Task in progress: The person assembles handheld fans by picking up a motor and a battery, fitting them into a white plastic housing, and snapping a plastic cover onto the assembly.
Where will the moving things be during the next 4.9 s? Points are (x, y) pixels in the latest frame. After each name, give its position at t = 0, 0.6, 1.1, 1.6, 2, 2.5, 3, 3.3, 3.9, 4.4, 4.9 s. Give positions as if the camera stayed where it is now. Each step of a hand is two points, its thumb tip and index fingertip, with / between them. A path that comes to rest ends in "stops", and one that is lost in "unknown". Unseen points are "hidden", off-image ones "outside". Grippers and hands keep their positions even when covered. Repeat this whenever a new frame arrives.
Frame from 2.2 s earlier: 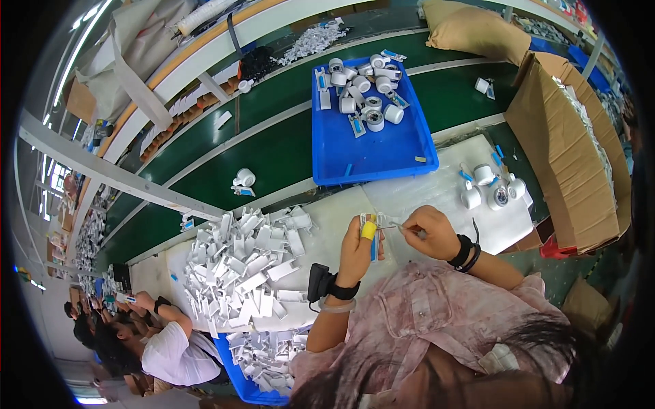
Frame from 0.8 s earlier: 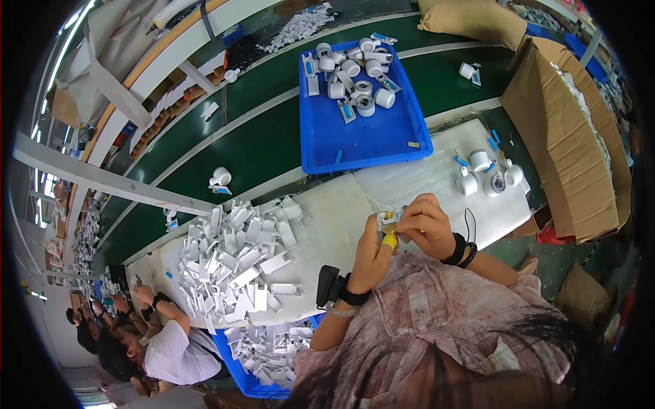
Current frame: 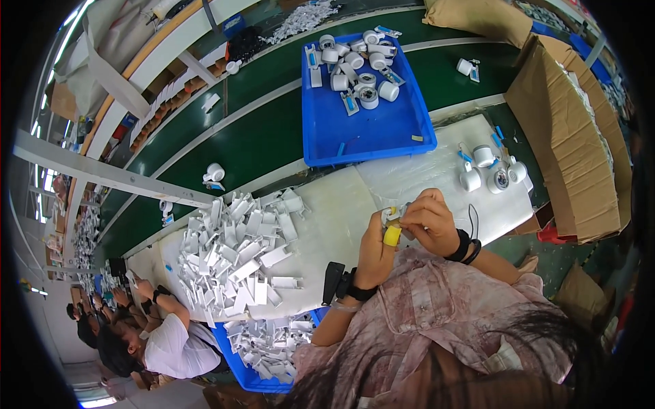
white handheld fan assembly: (392, 222) (390, 225) (396, 228) (393, 235) stops
left hand: (392, 228)/(395, 215) (389, 226)/(394, 222) (397, 234)/(396, 225) (397, 239)/(391, 230) stops
right hand: (404, 225)/(405, 221) (402, 229)/(402, 223) (406, 210)/(408, 204) stops

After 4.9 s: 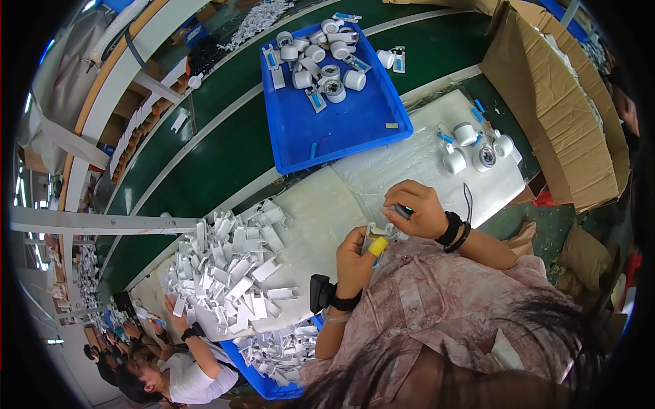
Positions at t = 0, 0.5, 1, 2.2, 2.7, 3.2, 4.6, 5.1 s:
white handheld fan assembly: (380, 236) (380, 237) (382, 236) (223, 159) stops
white handheld fan assembly: (391, 59) (391, 59) (391, 59) (387, 65) (415, 94) (416, 228) (363, 254) (366, 267)
left hand: (382, 241)/(377, 229) (383, 242)/(379, 231) (384, 241)/(380, 230) (226, 181)/(219, 178) (351, 184)/(344, 167) (403, 224)/(393, 193) (355, 218)/(363, 201) (377, 239)/(376, 214)
right hand: (388, 210)/(390, 205) (388, 212)/(391, 207) (388, 210)/(390, 204) (399, 67)/(395, 58) (428, 97)/(424, 102) (406, 199)/(395, 201) (392, 211)/(395, 205) (393, 231)/(390, 227)

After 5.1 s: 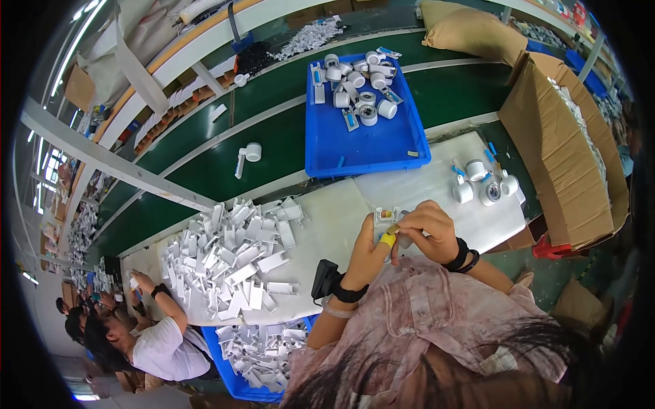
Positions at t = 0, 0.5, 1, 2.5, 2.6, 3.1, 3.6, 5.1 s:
white handheld fan assembly: (389, 223) (393, 226) (396, 228) (396, 230) (396, 231) (396, 233) (390, 239) (391, 242)
left hand: (388, 238)/(391, 216) (393, 242)/(392, 218) (394, 243)/(397, 222) (393, 237)/(398, 223) (393, 237)/(398, 225) (392, 237)/(397, 230) (390, 243)/(387, 236) (390, 247)/(387, 238)

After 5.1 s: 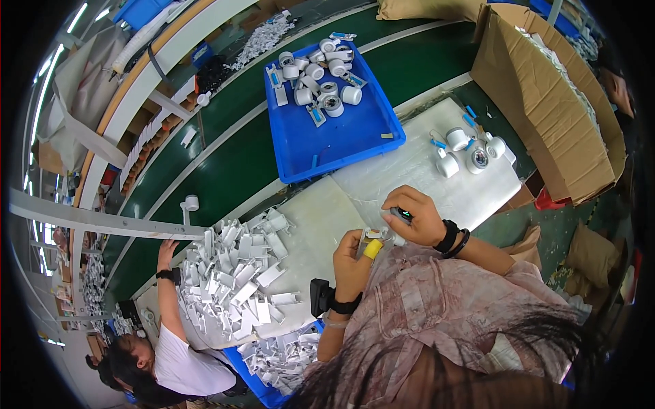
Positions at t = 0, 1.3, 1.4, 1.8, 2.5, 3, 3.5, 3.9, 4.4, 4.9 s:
white handheld fan assembly: (376, 238) (243, 190) (244, 184) (237, 189) stops
white handheld fan assembly: (317, 111) (317, 111) (317, 111) (324, 114) (318, 153) (347, 205) (348, 224) (351, 231) (356, 232) (358, 232)
small dark tester with green light: (401, 215) hidden hidden hidden hidden hidden (375, 205) (383, 204) stops
left hand: (376, 243)/(373, 233) (240, 188)/(238, 188) (237, 187)/(233, 187) (249, 193)/(230, 188) (315, 171)/(303, 157) (346, 204)/(339, 195) (345, 227)/(339, 219) (348, 235)/(342, 228) (355, 237)/(348, 229) (358, 238)/(352, 229)
right hand: (389, 216)/(389, 208) (351, 138)/(350, 129) (342, 123)/(339, 115) (328, 108)/(324, 104) (330, 148)/(331, 146) (365, 175)/(347, 190) (362, 210)/(361, 206) (370, 205)/(369, 197) (374, 206)/(370, 196) (376, 208)/(372, 194)

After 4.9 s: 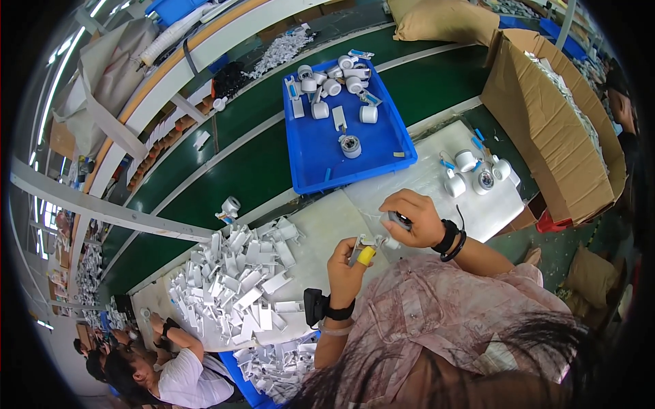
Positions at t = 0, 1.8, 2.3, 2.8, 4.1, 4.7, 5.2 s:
white handheld fan assembly: (368, 245) (369, 246) (369, 245) (367, 245) (249, 199) stops
white handheld fan assembly: (346, 137) (346, 137) (346, 137) (346, 137) (352, 143) (346, 185) (356, 230)
left hand: (368, 251)/(363, 242) (370, 251)/(365, 243) (369, 251)/(365, 241) (367, 251)/(364, 241) (271, 191)/(262, 183) (341, 202)/(323, 175) (361, 239)/(354, 221)

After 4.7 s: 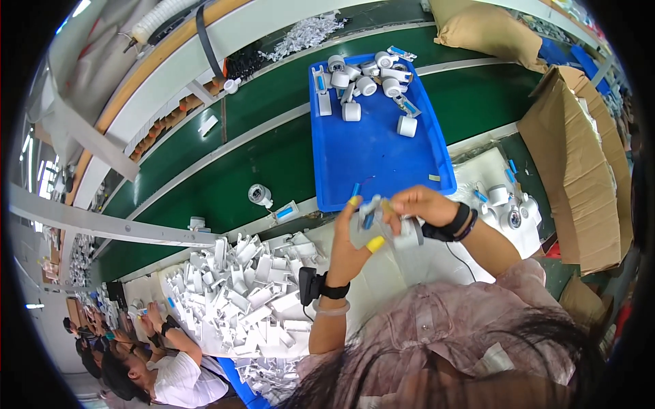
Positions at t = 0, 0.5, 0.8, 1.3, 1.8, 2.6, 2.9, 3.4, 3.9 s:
white handheld fan assembly: (387, 221) (398, 289) (406, 293) (425, 305) (431, 310) stops
left hand: (375, 235)/(359, 203) (393, 279)/(388, 258) (393, 271)/(398, 258) (409, 286)/(408, 266) (415, 296)/(414, 276) (414, 297)/(417, 279) (413, 297)/(415, 278) (414, 296)/(416, 277) (417, 293)/(416, 279)
right hand: (395, 204)/(388, 222) (422, 277)/(415, 276) (421, 266)/(426, 263) (431, 284)/(433, 283) (429, 291)/(433, 289) stops

